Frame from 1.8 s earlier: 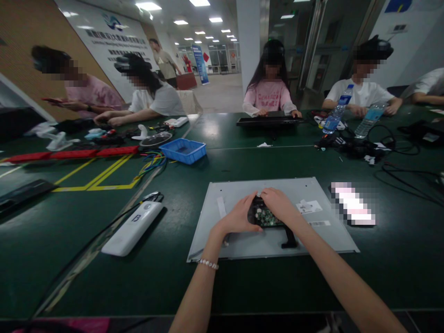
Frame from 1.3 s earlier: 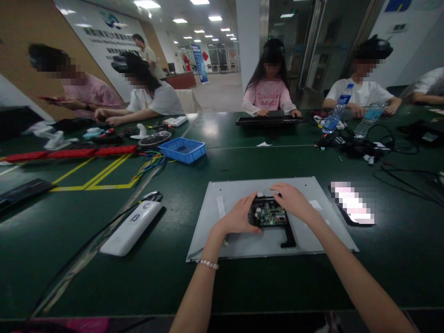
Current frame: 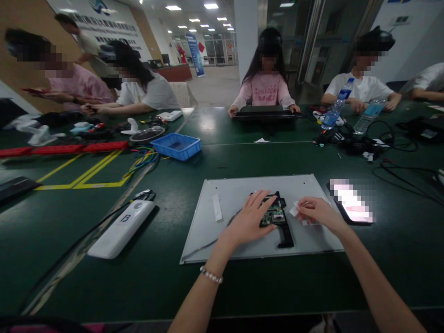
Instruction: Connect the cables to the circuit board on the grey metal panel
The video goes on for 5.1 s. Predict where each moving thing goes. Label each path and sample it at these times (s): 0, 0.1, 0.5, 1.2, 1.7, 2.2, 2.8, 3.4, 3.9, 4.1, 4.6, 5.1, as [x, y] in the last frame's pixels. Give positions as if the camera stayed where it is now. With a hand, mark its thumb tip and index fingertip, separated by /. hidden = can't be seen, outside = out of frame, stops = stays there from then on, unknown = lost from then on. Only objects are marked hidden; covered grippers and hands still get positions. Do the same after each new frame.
long white tape strip: [217, 207] [217, 207] [217, 207] [217, 207] [217, 207] [217, 207] [219, 209] [235, 224] stops
left hand: [274, 228]/[278, 199] [277, 227]/[284, 203] [281, 228]/[286, 219] [286, 227]/[290, 219] [286, 227]/[288, 221] [277, 215]/[280, 205] [218, 201]/[220, 197] [230, 210]/[233, 209] [233, 225]/[238, 221] [234, 228]/[237, 218] [236, 228]/[236, 212] [238, 230]/[236, 221]
right hand: [298, 210]/[298, 209] [296, 211]/[296, 211] [295, 212]/[293, 207] [292, 215]/[290, 212] [291, 216]/[288, 214] [293, 210]/[289, 211] [293, 210]/[288, 211] [265, 235]/[254, 219] [244, 277]/[236, 241] [243, 282]/[236, 242] [246, 286]/[238, 246] [283, 221]/[274, 211]

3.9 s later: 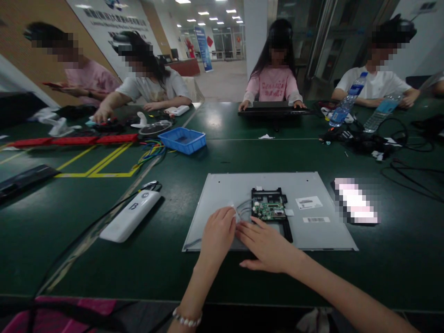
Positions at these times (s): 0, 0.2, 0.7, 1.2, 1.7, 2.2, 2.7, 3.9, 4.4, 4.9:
long white tape strip: [235, 213] [234, 213] [236, 216] [235, 216] [235, 216] [234, 215] hidden [218, 206] stops
small white tape piece: [289, 212] [289, 212] [289, 212] [289, 211] [289, 211] [290, 213] [289, 209] [298, 204] [297, 204] [307, 199]
left hand: [232, 218]/[237, 214] [233, 220]/[237, 211] [236, 221]/[236, 206] [237, 223]/[235, 214] [240, 239]/[242, 228] [235, 238]/[241, 233] [217, 220]/[222, 216] [258, 194]/[260, 197] [259, 184]/[260, 186] [256, 195]/[255, 182]
right hand: [241, 267]/[235, 233] [240, 271]/[235, 234] [242, 276]/[237, 238] [282, 216]/[273, 206] [297, 213]/[289, 207] [292, 218]/[285, 212] [299, 209]/[292, 208] [301, 205]/[294, 202] [301, 206]/[294, 203] [310, 202]/[304, 195]

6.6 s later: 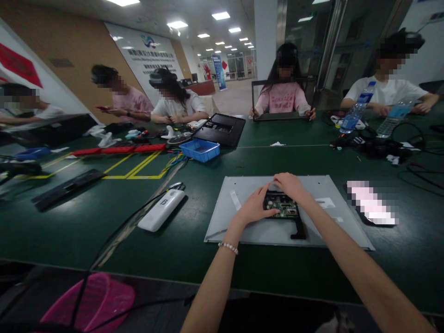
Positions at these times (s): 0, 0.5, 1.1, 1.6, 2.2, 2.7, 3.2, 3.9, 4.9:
left hand: [278, 212]/[272, 183] [279, 213]/[271, 184] [278, 212]/[272, 184] [278, 211]/[271, 183] [278, 210]/[270, 183] [277, 210]/[270, 183] [277, 210]/[271, 183] [278, 210]/[270, 183] [290, 215]/[294, 198]
right hand: [276, 182]/[276, 183] [276, 192]/[274, 193] [276, 189]/[273, 190] [275, 190]/[273, 192] [276, 191]/[271, 192] [274, 188]/[271, 190] [274, 191]/[272, 192] [292, 187]/[289, 186] [319, 203]/[315, 200]

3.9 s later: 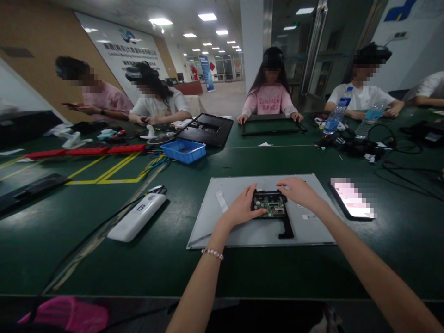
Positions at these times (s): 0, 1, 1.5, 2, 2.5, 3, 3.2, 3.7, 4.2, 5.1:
long white tape strip: [221, 201] [221, 201] [221, 201] [221, 201] [221, 201] [221, 201] [221, 201] [224, 203] [226, 205] [232, 212]
small white tape piece: hidden [301, 199] [291, 206] [288, 209] [288, 208] [287, 207] [287, 206] [288, 209] stops
left hand: [265, 212]/[258, 184] [278, 216]/[282, 198] [282, 218]/[286, 201] [284, 223]/[290, 209] [285, 225]/[289, 212] [285, 224]/[289, 212] [285, 224]/[289, 212] [239, 191]/[239, 181] [220, 198]/[222, 194] [224, 201]/[225, 198]
right hand: [280, 188]/[276, 187] [306, 202]/[302, 200] [296, 206]/[290, 207] [293, 207]/[288, 208] [291, 210]/[287, 209] [291, 212]/[287, 207] [291, 211]/[287, 206] [291, 209]/[285, 207] [289, 211]/[283, 210] [262, 229]/[249, 221]

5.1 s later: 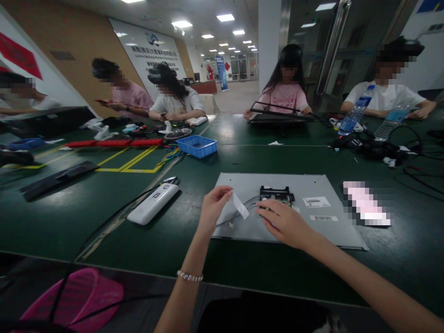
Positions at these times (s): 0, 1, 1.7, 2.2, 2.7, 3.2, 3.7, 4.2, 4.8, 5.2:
long white tape strip: [239, 204] [240, 211] [244, 214] [243, 215] [244, 216] [244, 217] [242, 213] [240, 210] [234, 194] [233, 190]
small white tape piece: [297, 209] [297, 209] [297, 209] [297, 209] [297, 209] [297, 209] [296, 208] [295, 206] [315, 197] [312, 195]
left hand: [232, 194]/[233, 191] [235, 201]/[239, 193] [239, 209]/[244, 210] [237, 209]/[241, 203] [240, 212]/[241, 203] [242, 212]/[242, 205] [234, 204]/[236, 196] [232, 200]/[237, 197] [236, 184]/[240, 177] [269, 189]/[269, 190]
right hand: [267, 222]/[254, 213] [248, 245]/[241, 225] [245, 247]/[242, 227] [246, 252]/[243, 231] [247, 247]/[245, 233] [251, 244]/[246, 234] [282, 204]/[275, 199] [299, 209]/[295, 204] [317, 197]/[314, 196] [313, 193]/[310, 194]

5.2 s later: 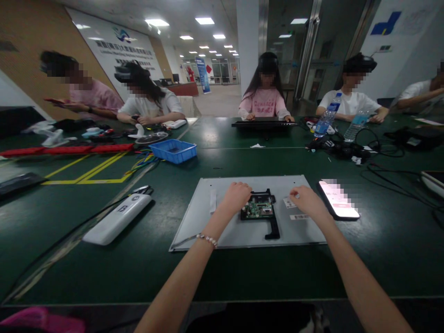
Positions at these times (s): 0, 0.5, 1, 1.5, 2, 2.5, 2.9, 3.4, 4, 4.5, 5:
small white tape piece: [248, 192] [248, 192] [248, 192] [248, 192] [248, 192] [271, 184] [247, 188] stops
left hand: [250, 194]/[250, 196] [274, 177]/[276, 177] [261, 186]/[264, 180] [250, 213]/[250, 187] [246, 219]/[248, 187] stops
right hand: [293, 196]/[291, 196] [293, 196]/[291, 196] [293, 197]/[290, 194] [294, 201]/[291, 199] [285, 191]/[284, 185] [274, 184]/[276, 187] [252, 190]/[254, 194] [251, 192]/[253, 196] [253, 193]/[249, 194] [253, 193]/[249, 193] [255, 187]/[251, 189]

